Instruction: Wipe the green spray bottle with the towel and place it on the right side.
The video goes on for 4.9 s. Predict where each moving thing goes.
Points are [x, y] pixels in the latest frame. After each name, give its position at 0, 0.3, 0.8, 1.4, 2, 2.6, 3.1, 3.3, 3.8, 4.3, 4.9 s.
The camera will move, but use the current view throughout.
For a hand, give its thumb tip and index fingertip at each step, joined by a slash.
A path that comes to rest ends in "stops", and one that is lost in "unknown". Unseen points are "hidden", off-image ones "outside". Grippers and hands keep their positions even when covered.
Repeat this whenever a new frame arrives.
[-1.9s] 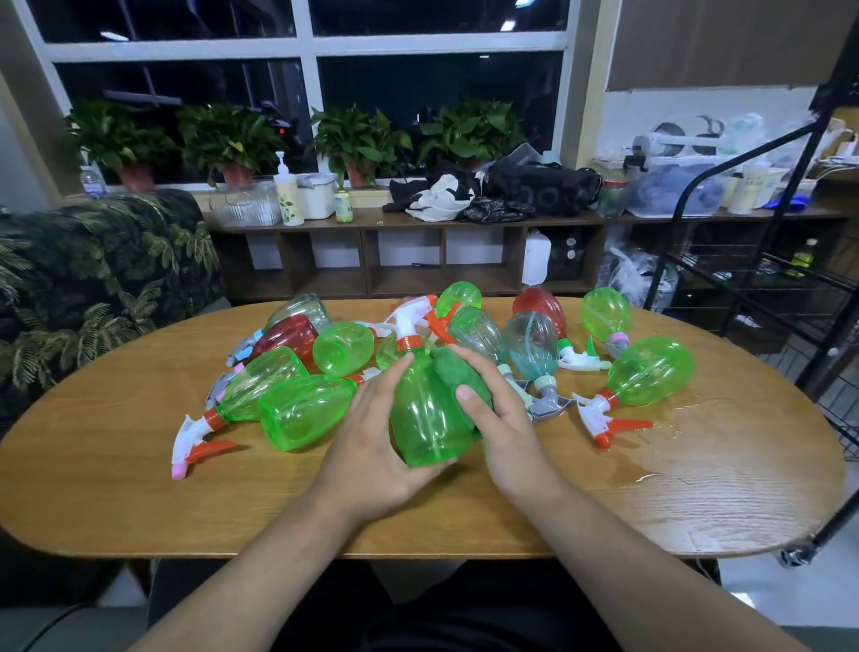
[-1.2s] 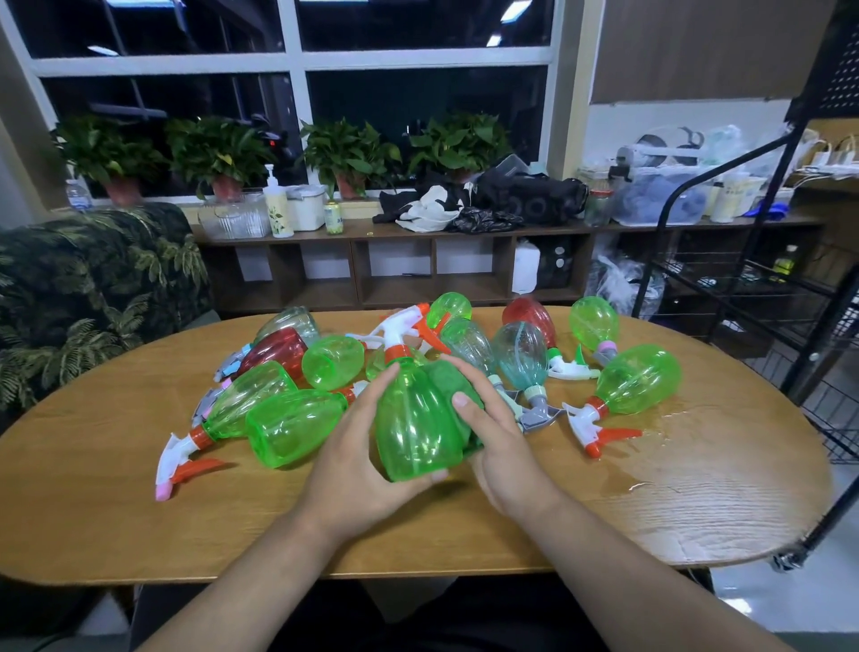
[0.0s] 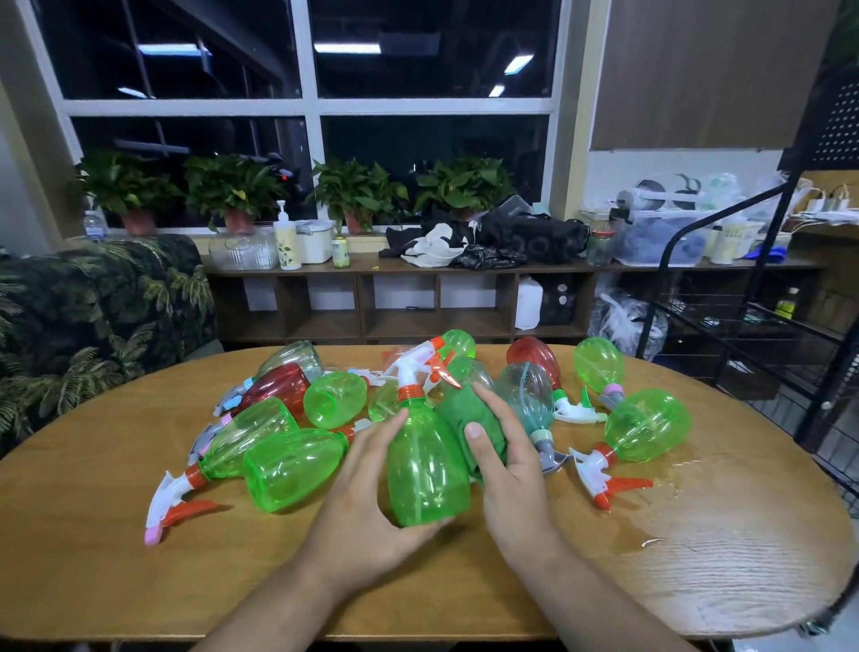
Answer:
green spray bottle with orange nozzle: [424, 457] [424, 464] [389, 442] [433, 461] [395, 457] [402, 452] [418, 432] [407, 419] [416, 396] [413, 386] [407, 460]
green towel: [471, 423] [461, 430] [438, 448] [462, 424] [440, 451] [451, 439] [475, 440] [472, 420] [474, 413] [499, 425] [474, 437]
left hand: [452, 522]/[408, 412] [454, 524]/[420, 417] [429, 488]/[380, 399] [460, 533]/[419, 415] [432, 509]/[394, 406] [443, 500]/[389, 402] [428, 425]/[411, 387] [435, 402]/[406, 367] [454, 399]/[400, 367] [450, 400]/[422, 330] [444, 480]/[393, 394]
right hand: [469, 423]/[472, 386] [453, 431]/[446, 396] [427, 464]/[415, 423] [461, 421]/[448, 391] [433, 461]/[422, 422] [445, 445]/[441, 404] [468, 428]/[461, 395] [470, 432]/[471, 386] [471, 422]/[476, 391] [526, 413]/[505, 397] [480, 428]/[486, 393]

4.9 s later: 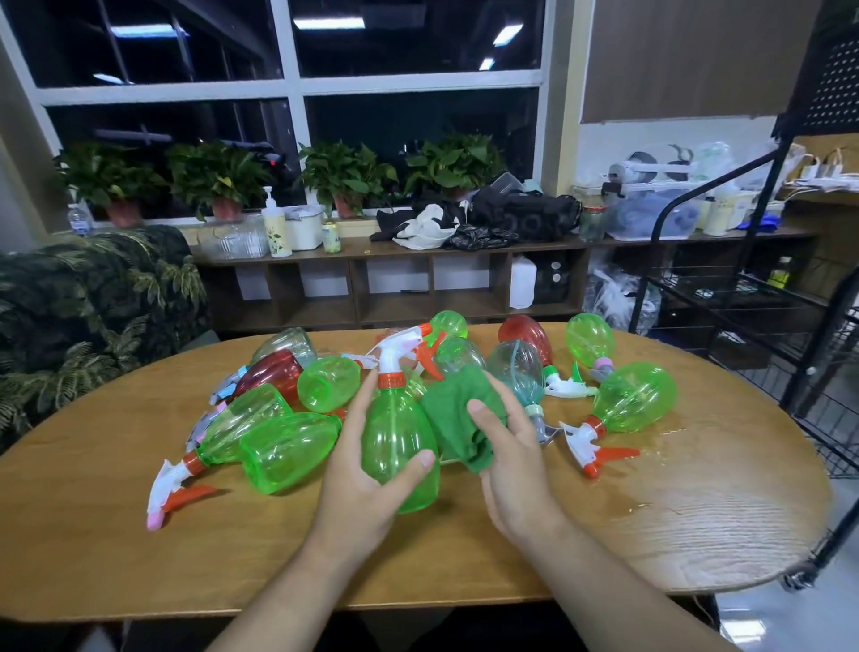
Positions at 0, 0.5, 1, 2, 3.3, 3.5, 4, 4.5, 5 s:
green spray bottle with orange nozzle: [397, 438] [398, 450] [400, 447] [413, 464] [385, 443] [384, 436] [408, 428] [404, 428] [397, 434]
green towel: [463, 414] [445, 391] [449, 344] [487, 363] [457, 415] [461, 427] [470, 428] [469, 434] [457, 425]
left hand: [434, 456]/[381, 375] [427, 465]/[388, 386] [433, 464]/[389, 382] [439, 483]/[409, 395] [406, 456]/[376, 383] [403, 445]/[370, 377] [390, 420]/[387, 391] [390, 430]/[391, 392] [405, 429]/[357, 371]
right hand: [469, 405]/[474, 371] [439, 404]/[434, 361] [453, 370]/[440, 328] [484, 345]/[443, 327] [465, 413]/[444, 370] [463, 420]/[459, 378] [462, 426]/[469, 381] [460, 434]/[461, 394] [445, 438]/[442, 394]

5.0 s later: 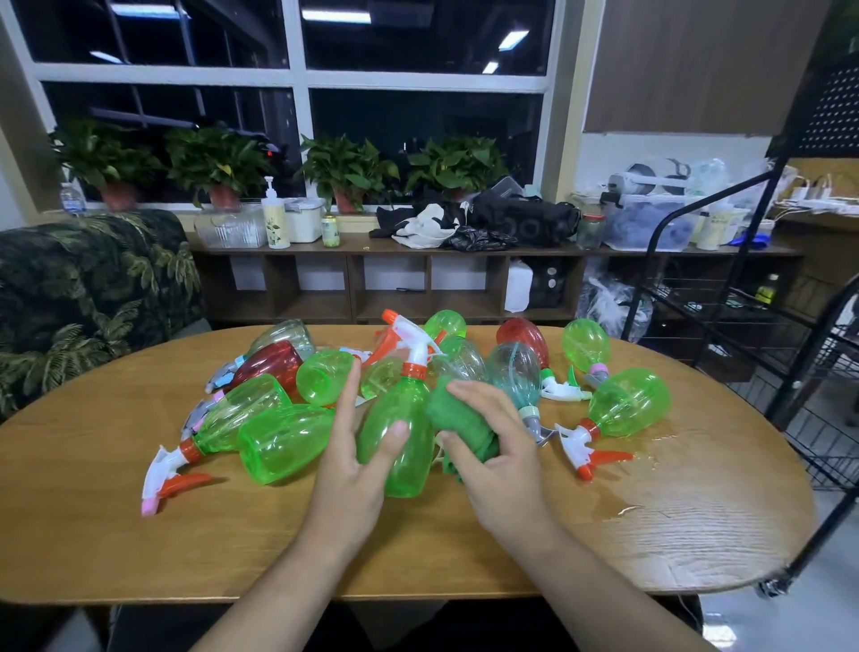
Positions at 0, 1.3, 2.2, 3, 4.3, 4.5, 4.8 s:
green spray bottle with orange nozzle: [401, 428] [409, 432] [467, 374] [652, 288] [635, 323] stops
green towel: [460, 421] [438, 342] [528, 419] [700, 305] [666, 349] [674, 361] [700, 377]
left hand: [410, 422]/[363, 363] [397, 426]/[370, 366] [463, 373]/[445, 344] [656, 298]/[640, 277] [590, 340]/[628, 332] [601, 360]/[668, 370] [617, 377]/[673, 421]
right hand: [447, 434]/[447, 390] [452, 372]/[417, 337] [528, 410]/[509, 367] [702, 303]/[682, 271] [667, 349]/[660, 318] [679, 358]/[670, 329] [706, 375]/[698, 341]

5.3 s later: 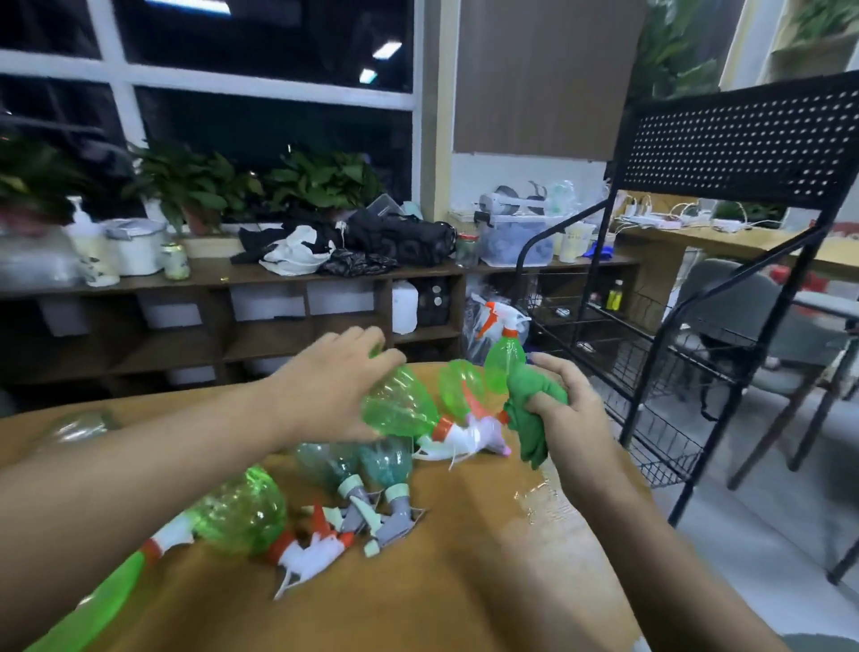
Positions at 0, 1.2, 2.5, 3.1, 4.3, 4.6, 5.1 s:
green spray bottle with orange nozzle: [400, 406] [250, 581] [253, 631] [197, 596] [263, 642] [256, 638] [187, 605]
green towel: [532, 409] [326, 568] [309, 585] [273, 615] [333, 587] [324, 592] [271, 627]
left hand: [386, 439]/[401, 355] outside/[213, 568] outside/[247, 570] outside/[172, 544] outside/[255, 576] outside/[246, 571] outside/[168, 543]
right hand: [533, 405]/[528, 359] [320, 565]/[300, 522] [298, 579]/[288, 535] [274, 633]/[247, 603] [320, 563]/[313, 534] [310, 574]/[301, 540] [259, 643]/[249, 594]

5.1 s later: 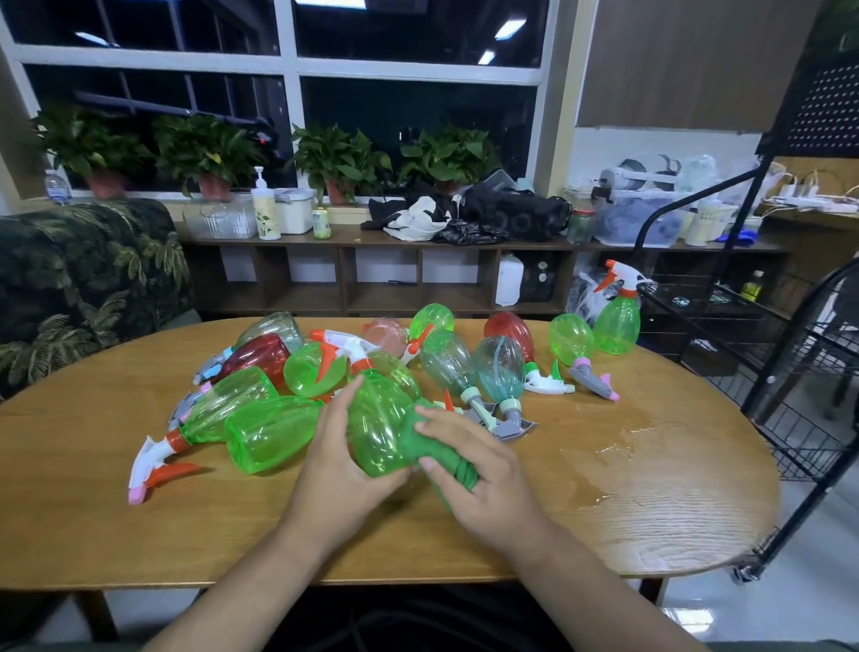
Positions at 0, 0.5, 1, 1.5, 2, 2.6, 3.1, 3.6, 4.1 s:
green spray bottle with orange nozzle: [378, 421] [410, 446] [428, 455] [394, 433] [406, 445] [428, 458] [386, 430] [407, 450] [426, 464]
green towel: [435, 445] [457, 435] [477, 433] [447, 442] [450, 434] [473, 430] [439, 443] [453, 436] [471, 434]
left hand: [426, 469]/[369, 378] [441, 506]/[410, 395] [451, 530]/[425, 402] [436, 487]/[386, 387] [441, 508]/[404, 398] [452, 524]/[425, 404] [428, 482]/[382, 385] [445, 510]/[410, 400] [452, 534]/[427, 411]
right hand: [426, 454]/[422, 419] [445, 431]/[442, 403] [467, 410]/[458, 391] [446, 450]/[436, 411] [449, 442]/[445, 402] [468, 417]/[465, 393] [435, 455]/[427, 421] [447, 440]/[441, 406] [463, 420]/[457, 398]

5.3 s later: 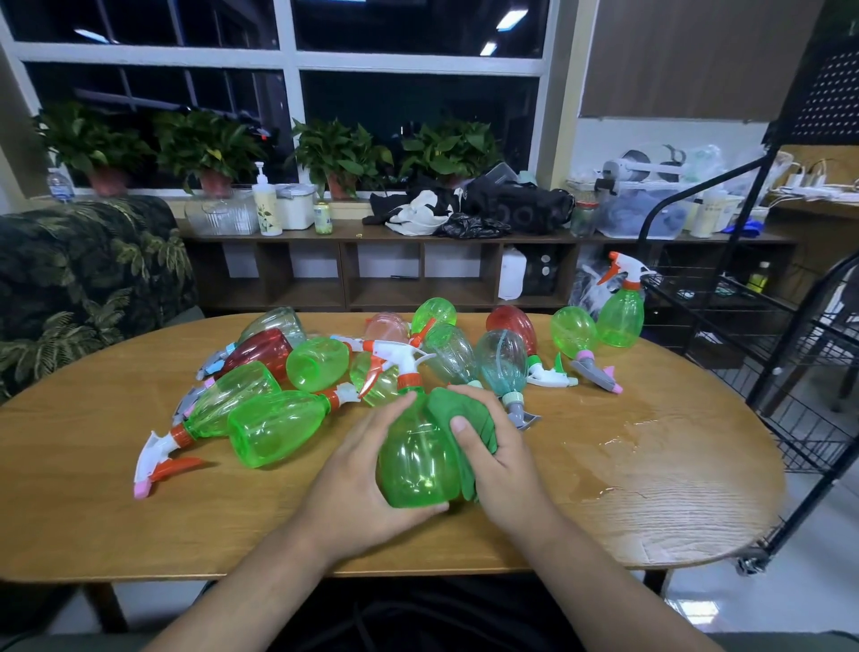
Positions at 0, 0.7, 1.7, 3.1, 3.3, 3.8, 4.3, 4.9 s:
green spray bottle with orange nozzle: [415, 448] [418, 448] [426, 454] [419, 453] [432, 456] [408, 440] [387, 426] [430, 457]
green towel: [462, 428] [462, 425] [472, 428] [465, 429] [477, 427] [452, 430] [437, 444] [470, 426]
left hand: [449, 510]/[418, 396] [451, 508]/[419, 393] [454, 522]/[427, 400] [453, 510]/[418, 397] [454, 531]/[428, 401] [445, 496]/[404, 386] [425, 471]/[378, 381] [455, 526]/[426, 403]
right hand: [454, 417]/[448, 391] [454, 421]/[450, 392] [461, 414]/[451, 390] [453, 419]/[445, 391] [466, 410]/[453, 391] [444, 430]/[439, 396] [427, 452]/[419, 412] [460, 411]/[445, 392]

